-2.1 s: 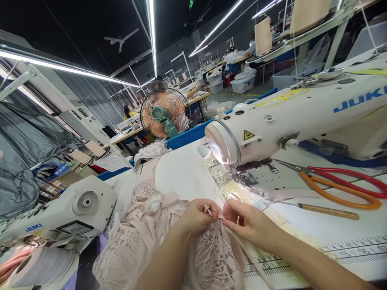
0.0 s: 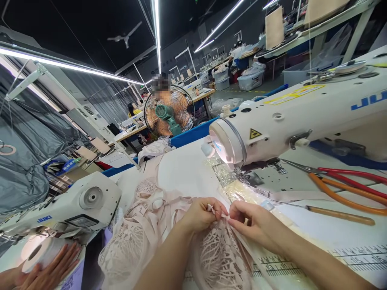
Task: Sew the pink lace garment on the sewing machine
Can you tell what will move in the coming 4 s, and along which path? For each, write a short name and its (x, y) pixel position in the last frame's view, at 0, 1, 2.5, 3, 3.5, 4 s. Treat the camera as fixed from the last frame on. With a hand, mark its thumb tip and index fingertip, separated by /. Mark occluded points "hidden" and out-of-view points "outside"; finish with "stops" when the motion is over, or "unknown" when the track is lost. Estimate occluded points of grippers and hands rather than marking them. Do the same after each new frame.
pink lace bra: (215, 252) (217, 259) (216, 259) (217, 258) (218, 259) (217, 263)
left hand: (217, 220)/(217, 220) (229, 227)/(226, 225) (230, 226)/(229, 227) (233, 228)/(229, 229) (235, 230)/(230, 229) (228, 233)/(232, 233)
right hand: (230, 219)/(236, 224) (237, 225)/(241, 229) (237, 226)/(239, 231) (239, 226)/(245, 230) (242, 222)/(244, 224) (240, 230)/(247, 233)

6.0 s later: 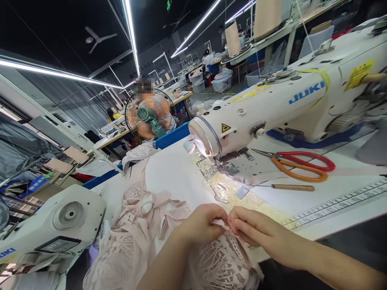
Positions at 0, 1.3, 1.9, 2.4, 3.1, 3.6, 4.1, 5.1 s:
pink lace bra: (215, 261) (209, 248) (210, 247) (211, 247) (210, 253) stops
left hand: (225, 231)/(230, 230) (217, 205)/(216, 209) (214, 200)/(210, 208) (217, 200)/(213, 210) (224, 221)/(223, 221) (223, 222)/(223, 220) (222, 222)/(221, 222) (224, 224)/(219, 222)
right hand: (233, 223)/(238, 238) (221, 216)/(226, 223) (226, 219)/(238, 225) (221, 216)/(234, 223) (230, 211)/(234, 220) (231, 218)/(231, 225) (229, 218)/(230, 229) (237, 220)/(242, 223)

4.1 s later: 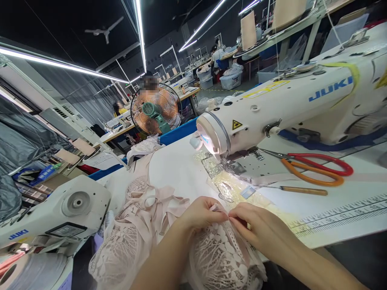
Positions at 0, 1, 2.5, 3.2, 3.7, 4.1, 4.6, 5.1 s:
left hand: (226, 220)/(225, 219) (228, 221)/(223, 220) (226, 213)/(219, 212) (226, 211)/(220, 211) (228, 209)/(221, 206) (230, 211)/(225, 206) (229, 215)/(225, 207) (230, 216)/(223, 205)
right hand: (234, 216)/(234, 227) (242, 219)/(247, 222) (230, 208)/(231, 216) (230, 202)/(232, 211) (224, 212)/(231, 216) (230, 215)/(237, 217) (232, 216)/(235, 217) (234, 215)/(235, 224)

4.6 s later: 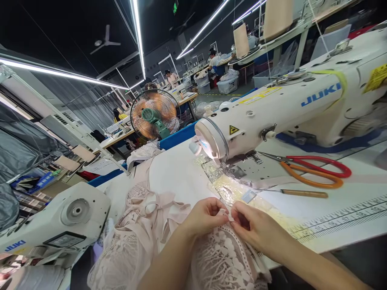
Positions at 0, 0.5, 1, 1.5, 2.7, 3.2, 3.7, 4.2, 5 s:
pink lace bra: (216, 252) (216, 254) (216, 254) (215, 255) (213, 257) (211, 257) (213, 253) (213, 254) (210, 257)
left hand: (231, 220)/(226, 212) (232, 222)/(224, 211) (232, 223)/(225, 211) (233, 224)/(226, 212) (231, 230)/(226, 222) (224, 225)/(220, 220) (226, 222)/(222, 217) (229, 225)/(224, 218) (229, 225)/(221, 220)
right hand: (234, 221)/(237, 223) (236, 221)/(237, 230) (235, 217)/(242, 224) (236, 221)/(239, 222) (231, 219)/(243, 225) (246, 214)/(247, 222) (230, 213)/(230, 219) (231, 213)/(238, 221) (254, 197)/(250, 206)

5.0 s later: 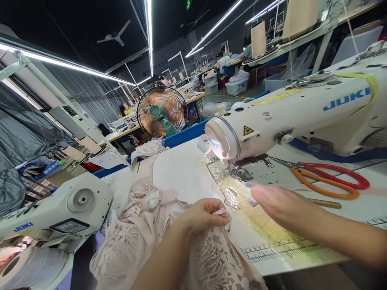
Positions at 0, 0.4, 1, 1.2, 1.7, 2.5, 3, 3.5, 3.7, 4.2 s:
left hand: (235, 224)/(226, 219) (233, 216)/(224, 212) (231, 212)/(223, 213) stops
right hand: (262, 200)/(256, 209) (232, 221)/(232, 219) (242, 211)/(242, 215) (238, 215)/(232, 219) (233, 214)/(240, 224) (232, 213)/(238, 223) (235, 214)/(240, 224) (233, 214)/(240, 219) (233, 211)/(240, 218) (240, 198)/(243, 206)

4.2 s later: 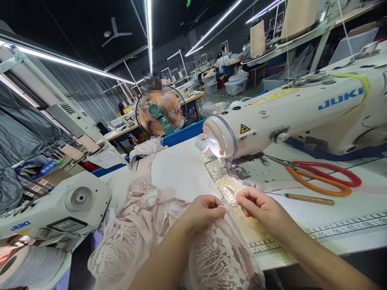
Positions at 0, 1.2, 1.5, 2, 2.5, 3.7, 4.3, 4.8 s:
right hand: (236, 196)/(239, 204) (236, 210)/(240, 217) (234, 213)/(239, 220) (241, 214)/(236, 216) (237, 212)/(237, 219) (236, 215)/(241, 224) (233, 217)/(236, 223) (233, 219)/(239, 226)

